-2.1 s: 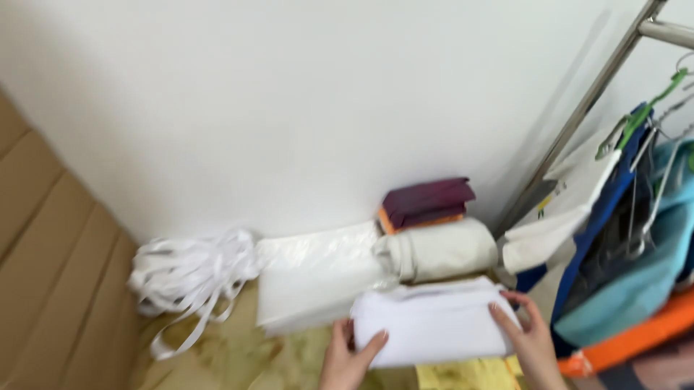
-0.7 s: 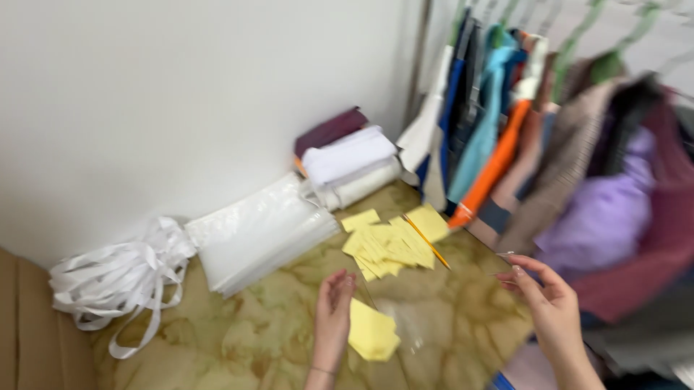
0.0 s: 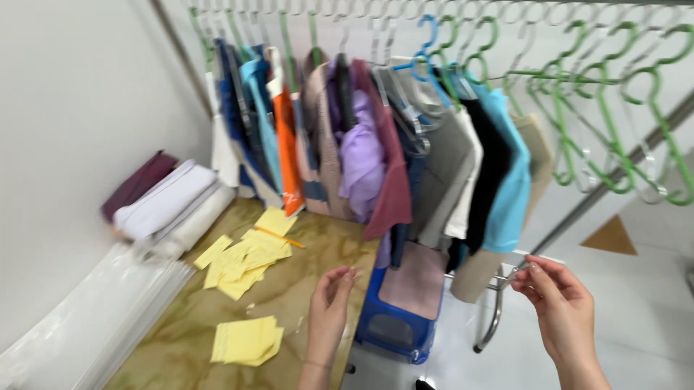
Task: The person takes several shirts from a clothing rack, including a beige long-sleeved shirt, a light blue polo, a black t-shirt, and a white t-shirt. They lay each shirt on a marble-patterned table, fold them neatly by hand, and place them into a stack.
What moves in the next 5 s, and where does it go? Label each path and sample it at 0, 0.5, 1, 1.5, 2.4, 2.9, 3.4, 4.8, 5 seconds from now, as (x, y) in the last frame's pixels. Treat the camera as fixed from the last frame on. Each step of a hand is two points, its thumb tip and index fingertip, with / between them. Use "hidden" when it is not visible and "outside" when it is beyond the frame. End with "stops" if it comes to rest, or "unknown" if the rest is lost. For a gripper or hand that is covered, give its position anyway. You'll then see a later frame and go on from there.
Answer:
beige printed long-sleeved shirt: (526, 179) (526, 179) (533, 164) (570, 225) (500, 288) (522, 226) (495, 266) outside outside
silver wire hanger: (514, 92) (514, 92) (526, 69) (562, 150) (691, 155) (537, 115) (563, 108) hidden hidden
left hand: (348, 277)/(349, 271) (482, 182)/(483, 178) (515, 153)/(514, 149) (625, 223)/(590, 226) (512, 239)/(495, 254) (536, 185)/(516, 203) (499, 226)/(500, 235) outside outside
right hand: (534, 268)/(526, 260) (526, 107)/(542, 89) (522, 81)/(515, 85) (561, 160)/(550, 159) (601, 123)/(585, 139) (526, 79)/(523, 86) (537, 232)/(517, 196) (433, 323)/(420, 330) (417, 321)/(403, 316)

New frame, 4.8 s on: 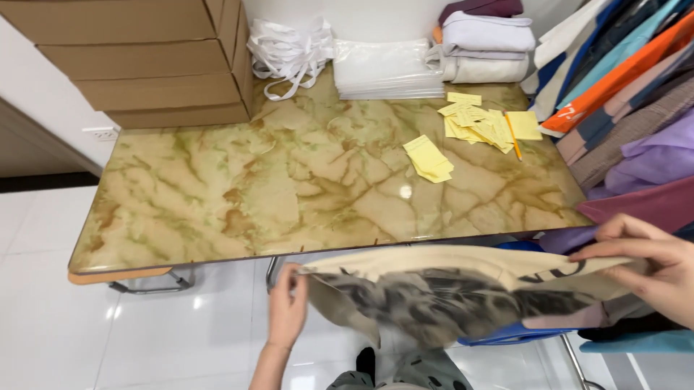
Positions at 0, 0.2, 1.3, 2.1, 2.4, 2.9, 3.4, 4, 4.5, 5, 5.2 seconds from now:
beige printed long-sleeved shirt: (445, 295) (415, 281) (346, 173) (345, 201) (339, 193) (337, 185) (355, 203) (345, 198) (340, 192) (338, 182) (341, 193)
left hand: (303, 275)/(307, 272) (244, 277)/(251, 274) (266, 144)/(255, 142) (245, 264)/(223, 264) (198, 233)/(211, 242) (201, 196)/(217, 194) (261, 242)/(255, 263) (255, 262)/(247, 271) (190, 225)/(190, 243) (362, 228)/(376, 233) (308, 222)/(316, 224)
right hand: (593, 263)/(575, 254) (552, 273)/(545, 258) (394, 118)/(406, 125) (420, 248)/(438, 249) (418, 255)/(443, 258) (353, 233)/(358, 210) (438, 240)/(448, 250) (437, 246)/(448, 250) (368, 208)/(369, 207) (387, 198)/(373, 214) (407, 204)/(390, 228)

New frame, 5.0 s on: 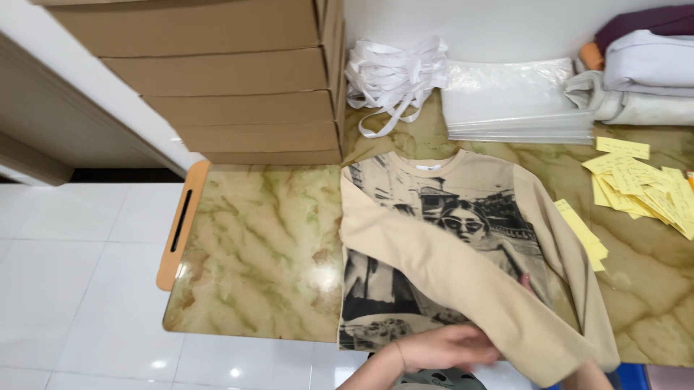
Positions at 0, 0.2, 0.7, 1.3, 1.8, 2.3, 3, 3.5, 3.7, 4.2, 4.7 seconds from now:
beige printed long-sleeved shirt: (445, 255) (440, 257) (444, 257) (442, 259) (447, 256) (446, 255) (449, 253) (463, 240) (446, 245) (434, 253) (437, 258)
left hand: (494, 352)/(505, 349) (405, 298)/(412, 298) (354, 227)/(360, 242) (347, 232)/(342, 234) (472, 301)/(471, 291) (443, 297)/(441, 275) (452, 277)/(460, 274) (490, 294)/(481, 260) (451, 285)/(448, 300) (411, 279)/(405, 291) (359, 328)/(342, 343)
right hand: (507, 281)/(481, 290) (535, 295)/(504, 314) (570, 336)/(571, 319) (551, 351)/(555, 351) (547, 348)/(550, 355) (493, 311)/(494, 305) (578, 320)/(592, 325) (528, 226)/(525, 211) (480, 253)/(481, 252) (519, 224)/(508, 233) (522, 234)/(519, 233)

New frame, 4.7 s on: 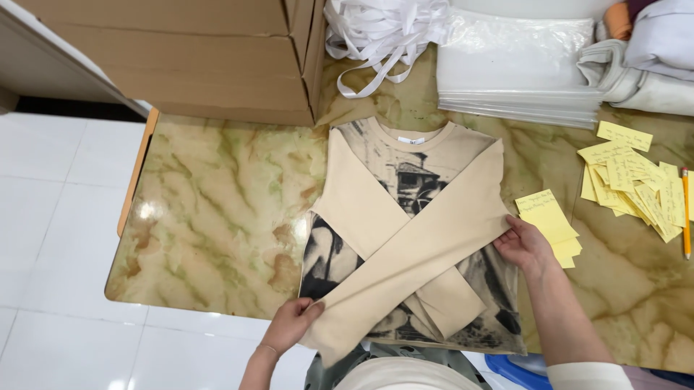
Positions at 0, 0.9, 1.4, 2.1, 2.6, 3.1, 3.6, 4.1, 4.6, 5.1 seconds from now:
beige printed long-sleeved shirt: (412, 236) (413, 229) (410, 229) (406, 230) (413, 230) (416, 225) (423, 224) (418, 231) (419, 239) (417, 244)
left hand: (322, 303)/(303, 318) (307, 322)/(311, 333) (312, 323)/(310, 323) (311, 323)/(312, 314) (358, 248)/(366, 269) (391, 300)/(389, 272) (341, 148)/(334, 150) (322, 177)/(323, 172) (343, 181)/(340, 170) (336, 193)/(331, 198)
right hand: (505, 216)/(502, 214) (485, 141)/(494, 143) (463, 186)/(466, 155) (341, 332)/(334, 290) (379, 279)/(382, 266) (410, 256)/(414, 245) (496, 142)/(499, 138) (513, 176)/(509, 172) (489, 187)/(491, 174) (495, 212)/(498, 201)

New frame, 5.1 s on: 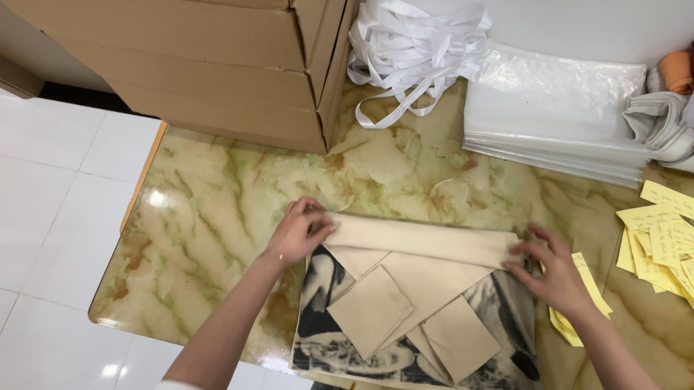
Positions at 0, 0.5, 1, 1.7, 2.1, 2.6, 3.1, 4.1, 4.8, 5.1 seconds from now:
beige printed long-sleeved shirt: (418, 295) (416, 303) (415, 308) (410, 336) (410, 341) (408, 339) (411, 334) (416, 340) (435, 332) (464, 335)
left hand: (335, 229)/(330, 232) (323, 245)/(333, 227) (336, 267)/(328, 240) (308, 316)/(328, 285) (313, 359)/(329, 328) (323, 335)/(315, 312) (319, 369)/(304, 359) (333, 350)/(312, 305) (520, 362)/(510, 355) (485, 379)/(499, 350)
right hand: (508, 268)/(512, 255) (514, 263)/(510, 246) (498, 278)/(505, 236) (508, 320)/(507, 301) (517, 339)/(510, 312) (492, 335)/(493, 309) (496, 368)/(496, 351) (412, 352)/(415, 325) (444, 332)/(429, 325) (429, 351)/(424, 332)

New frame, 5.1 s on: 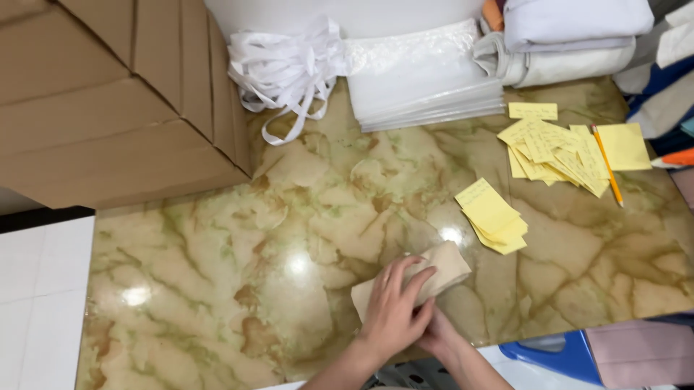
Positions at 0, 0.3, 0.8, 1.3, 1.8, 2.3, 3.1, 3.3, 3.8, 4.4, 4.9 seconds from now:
beige printed long-sleeved shirt: (418, 277) (406, 275) (408, 278) (512, 180) outside outside outside stops
left hand: (432, 298)/(433, 270) (405, 311)/(417, 279) (375, 282)/(349, 257) (462, 173)/(458, 171) outside outside (534, 68)/(523, 67) (560, 104)/(551, 98) (578, 221)/(572, 200) outside outside
right hand: (407, 308)/(398, 295) (458, 261)/(480, 246) (438, 256)/(466, 252) (574, 159)/(570, 157) outside outside outside outside outside outside outside

